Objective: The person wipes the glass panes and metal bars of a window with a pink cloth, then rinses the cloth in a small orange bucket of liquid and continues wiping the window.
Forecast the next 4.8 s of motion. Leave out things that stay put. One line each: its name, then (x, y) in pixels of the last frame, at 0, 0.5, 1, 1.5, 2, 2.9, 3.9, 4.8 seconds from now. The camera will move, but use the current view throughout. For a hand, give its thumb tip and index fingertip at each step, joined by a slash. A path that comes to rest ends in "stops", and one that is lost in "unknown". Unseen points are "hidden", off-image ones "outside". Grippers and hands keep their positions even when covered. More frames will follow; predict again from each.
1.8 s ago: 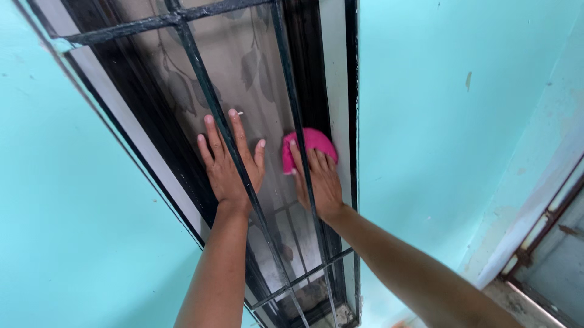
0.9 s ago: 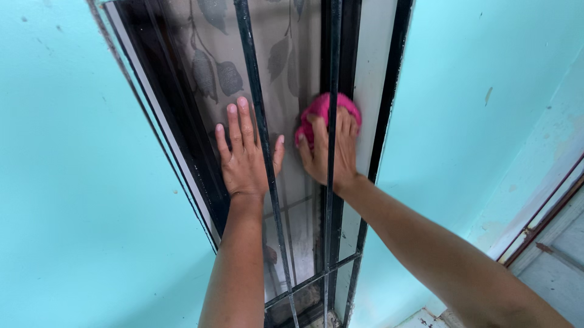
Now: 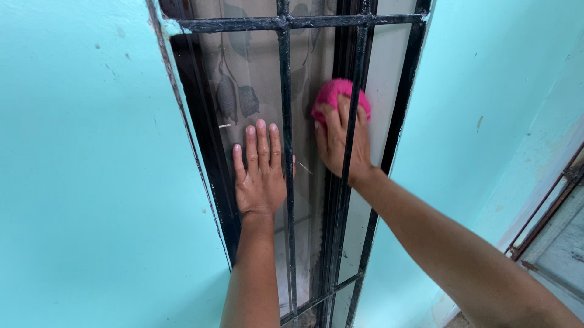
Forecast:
pink cloth: (341, 99) (333, 166) (335, 131) (339, 102) (337, 143) (340, 97) (341, 173) (351, 110)
right hand: (319, 129)/(319, 107) (322, 193)/(312, 163) (318, 155)/(320, 121) (322, 137)/(321, 96) (323, 176)/(321, 136) (320, 131)/(323, 85) (338, 194)/(337, 155) (340, 140)/(347, 93)

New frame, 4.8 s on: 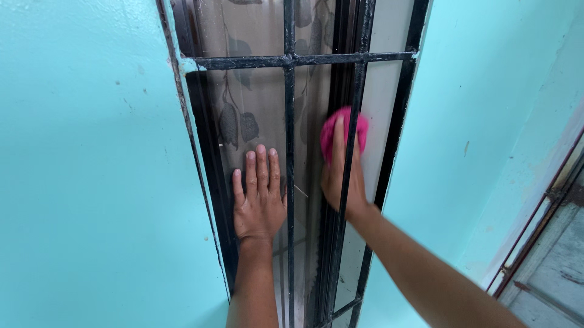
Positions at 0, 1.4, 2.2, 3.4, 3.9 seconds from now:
pink cloth: (344, 133) (317, 158) (340, 88) (341, 177) (372, 124)
left hand: (286, 185)/(273, 152) (281, 180)/(273, 151) (279, 179)/(271, 152) (275, 181)/(272, 154) (261, 189)/(269, 157)
right hand: (334, 161)/(341, 118) (302, 188)/(299, 154) (324, 122)/(334, 82) (334, 203)/(339, 167) (383, 126)/(372, 95)

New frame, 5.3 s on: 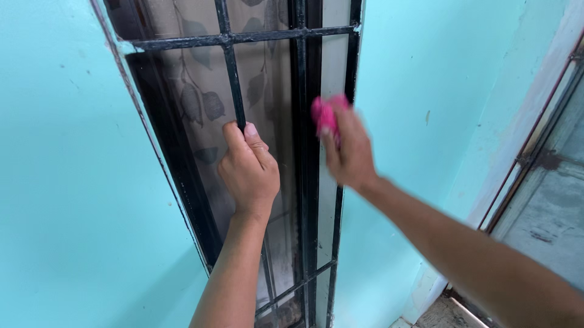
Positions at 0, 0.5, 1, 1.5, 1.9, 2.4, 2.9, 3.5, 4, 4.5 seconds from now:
pink cloth: (330, 117) (330, 170) (294, 145) (228, 104) (220, 181) (208, 176) (200, 170) (170, 129) (186, 184) (177, 179)
left hand: (251, 125)/(252, 130) (254, 129)/(252, 126) (240, 155)/(234, 141) (194, 216)/(170, 185) (205, 220)/(175, 190) (200, 214)/(174, 193) (186, 212)/(155, 194) (183, 214)/(156, 196) (187, 211)/(166, 190) (196, 186)/(163, 169)
right hand: (324, 125)/(320, 106) (332, 194)/(313, 176) (276, 172)/(277, 139) (224, 141)/(205, 114) (234, 208)/(207, 199) (218, 205)/(189, 192) (215, 195)/(181, 185) (183, 166)/(144, 135) (200, 201)/(159, 180) (203, 191)/(170, 172)

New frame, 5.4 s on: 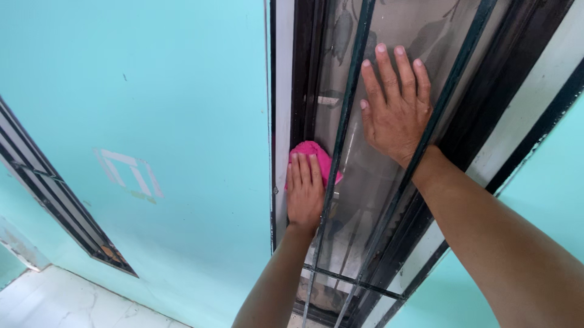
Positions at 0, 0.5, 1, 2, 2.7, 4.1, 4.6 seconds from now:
pink cloth: (313, 166) (317, 111) (316, 125) (328, 30) (322, 95) (401, 65) (403, 35)
left hand: (320, 176)/(311, 150) (325, 126)/(316, 96) (321, 140)/(316, 109) (358, 54)/(334, 3) (333, 116)/(322, 77) (400, 107)/(418, 54) (329, 118)/(318, 86)
right hand: (365, 100)/(366, 63) (359, 103)/(365, 66) (357, 100)/(367, 53) (368, 95)/(369, 56) (370, 95)/(369, 58) (400, 111)/(407, 72) (369, 65)/(411, 2)

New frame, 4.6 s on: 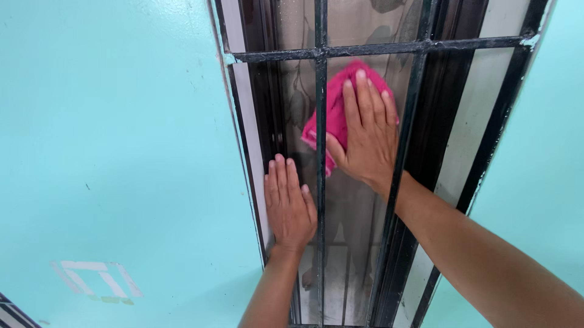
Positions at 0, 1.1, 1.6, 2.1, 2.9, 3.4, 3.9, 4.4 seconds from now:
pink cloth: (348, 111) (325, 201) (381, 123) (366, 203) (342, 187) (342, 202) (367, 145) (355, 195)
left hand: (301, 185)/(286, 160) (303, 193)/(284, 167) (306, 191)/(291, 167) (306, 188)/(298, 162) stops
right hand: (326, 137)/(347, 87) (333, 226)/(322, 211) (363, 140)/(387, 101) (356, 222)/(357, 189) (335, 211)/(321, 181) (338, 234)/(321, 200) (350, 164)/(365, 125) (339, 216)/(340, 186)

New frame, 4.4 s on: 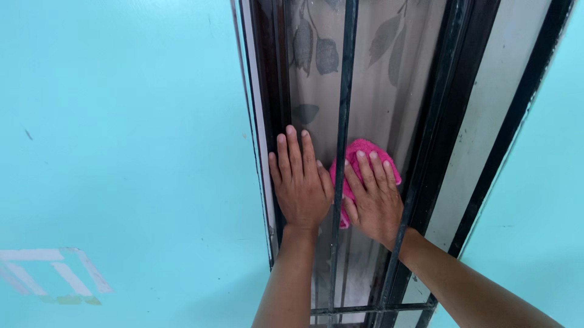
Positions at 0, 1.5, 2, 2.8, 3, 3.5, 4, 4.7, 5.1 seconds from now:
pink cloth: (363, 174) (328, 89) (395, 57) (407, 110) (395, 105) outside outside outside (281, 22)
left hand: (318, 164)/(304, 134) (320, 164)/(297, 139) (315, 99)/(292, 64) (311, 96)/(303, 65) (336, 112)/(319, 73) (347, 115)/(322, 93) (352, 108)/(318, 83) (312, 144)/(307, 120) (320, 150)/(319, 138)
right hand: (346, 197)/(348, 165) (321, 115)/(312, 73) (392, 66)/(400, 30) (405, 122)/(410, 107) (394, 124)/(430, 92) outside (320, 45)/outside (319, 21)/outside (287, 47)/outside

